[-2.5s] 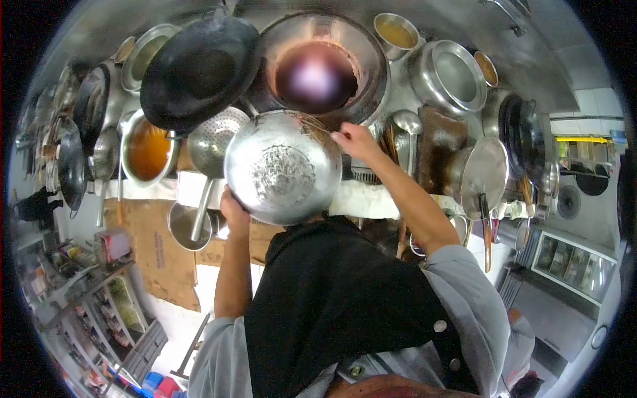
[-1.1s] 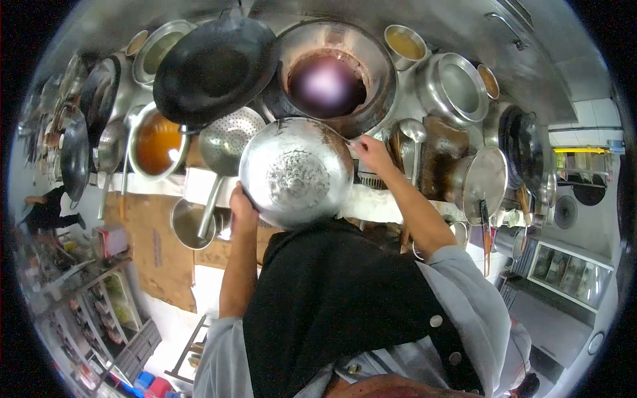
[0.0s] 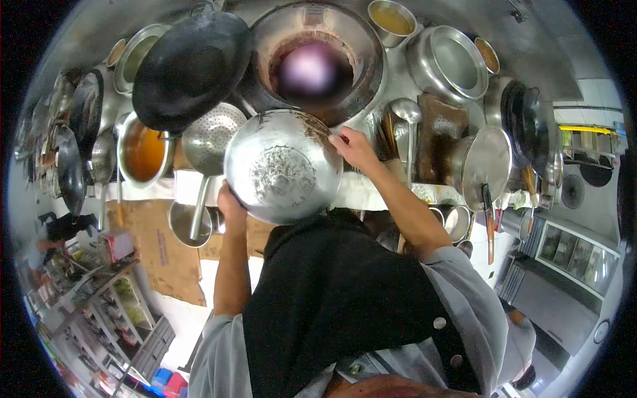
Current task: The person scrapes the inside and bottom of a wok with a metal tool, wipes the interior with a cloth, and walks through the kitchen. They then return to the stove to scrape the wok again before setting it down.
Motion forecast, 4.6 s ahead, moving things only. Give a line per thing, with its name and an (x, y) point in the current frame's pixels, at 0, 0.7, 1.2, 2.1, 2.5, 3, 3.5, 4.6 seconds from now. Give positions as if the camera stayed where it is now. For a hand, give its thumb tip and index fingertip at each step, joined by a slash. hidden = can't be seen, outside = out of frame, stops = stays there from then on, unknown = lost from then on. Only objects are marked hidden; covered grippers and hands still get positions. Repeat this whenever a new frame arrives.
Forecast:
flat metal scraper: (326, 132) (337, 133) (325, 129) (333, 133) (334, 130) (321, 126) (312, 124) (335, 138)
right hand: (337, 141)/(343, 144) (335, 135)/(342, 134) (330, 135)/(338, 134) (338, 138)/(339, 132) (336, 133)/(342, 134) (332, 131)/(343, 132) (325, 131)/(334, 133) (342, 147)/(349, 150)

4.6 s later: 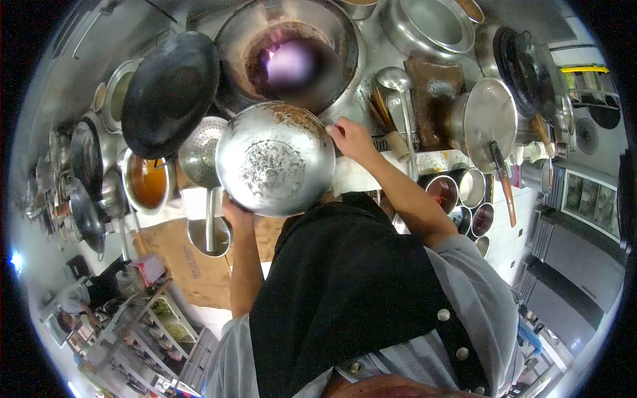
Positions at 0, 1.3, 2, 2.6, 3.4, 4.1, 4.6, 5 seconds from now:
flat metal scraper: (320, 124) (300, 122) (294, 119) (300, 113) (307, 115) (326, 121) (326, 123) (319, 120)
right hand: (328, 133)/(337, 134) (310, 123)/(324, 124) (309, 125)/(322, 128) (310, 116)/(321, 118) (317, 121)/(325, 123) (335, 123)/(337, 120) stops

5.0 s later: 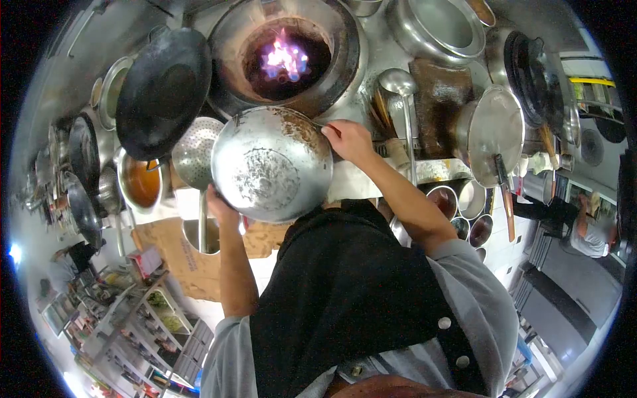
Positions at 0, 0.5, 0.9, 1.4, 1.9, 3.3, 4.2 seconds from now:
flat metal scraper: (316, 125) (330, 139) (319, 132) (309, 121) (309, 124) (295, 119) (288, 116)
right hand: (331, 133)/(333, 130) (344, 149)/(346, 140) (331, 139)/(333, 132) (326, 133)/(329, 128) (323, 136)/(328, 135) (306, 128)/(315, 128) (299, 118)/(314, 119)

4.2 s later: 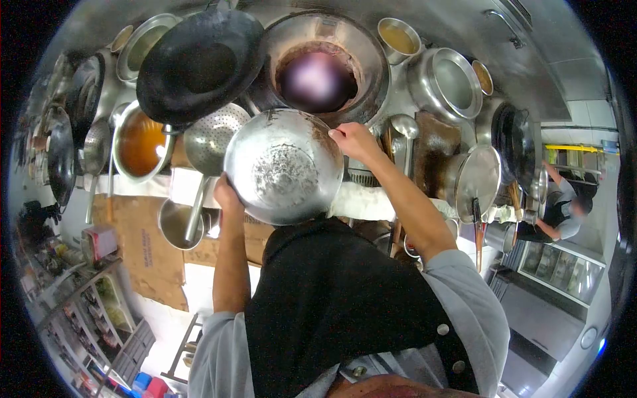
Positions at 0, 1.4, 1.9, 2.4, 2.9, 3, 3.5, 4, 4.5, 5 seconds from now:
flat metal scraper: (322, 127) (327, 121) (328, 128) (336, 148) (345, 152) (335, 152) (334, 140) (328, 133) stops
right hand: (334, 131)/(342, 136) (338, 125)/(347, 129) (339, 132)/(349, 139) (341, 149)/(348, 156) (349, 156)/(353, 163) (341, 159)/(345, 165) (338, 147)/(345, 151) (339, 142)/(347, 145) (332, 143)/(343, 147) (333, 139)/(345, 144)

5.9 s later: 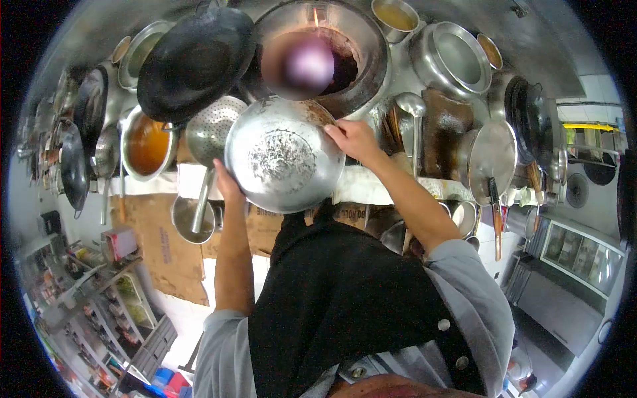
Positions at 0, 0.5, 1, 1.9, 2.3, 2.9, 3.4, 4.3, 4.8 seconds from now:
flat metal scraper: (320, 116) (324, 124) (334, 124) (337, 132) (352, 147) (334, 123) (350, 144) (349, 151) (339, 147)
right hand: (330, 127)/(339, 131) (337, 133)/(343, 137) (340, 130)/(349, 138) (346, 139)/(352, 146) (353, 147)/(359, 153) (340, 135)/(349, 142) (346, 146)/(355, 154) (357, 152)/(359, 164) (344, 151)/(348, 148)

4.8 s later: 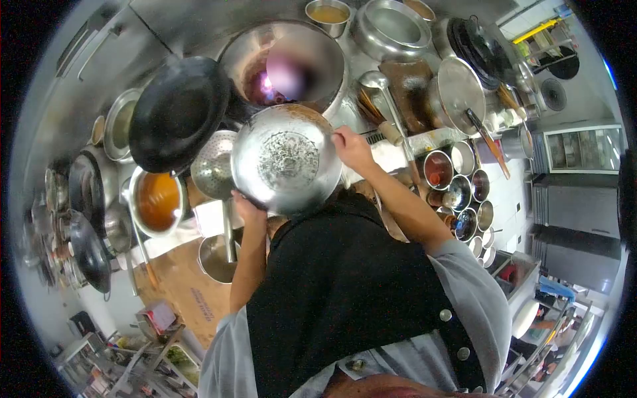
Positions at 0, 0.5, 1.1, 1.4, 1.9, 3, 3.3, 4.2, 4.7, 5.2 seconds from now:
flat metal scraper: (331, 134) (344, 133) (342, 129) (341, 129) (327, 115) (337, 116) (342, 126) (341, 127) (343, 123) (332, 112)
right hand: (337, 135)/(339, 133) (351, 137)/(353, 138) (353, 132)/(353, 127) (351, 129)/(351, 126) (342, 123)/(343, 120) (343, 117)/(345, 117) (347, 118)/(349, 118) (343, 118)/(345, 118) (353, 121)/(356, 120) (345, 118)/(348, 117)

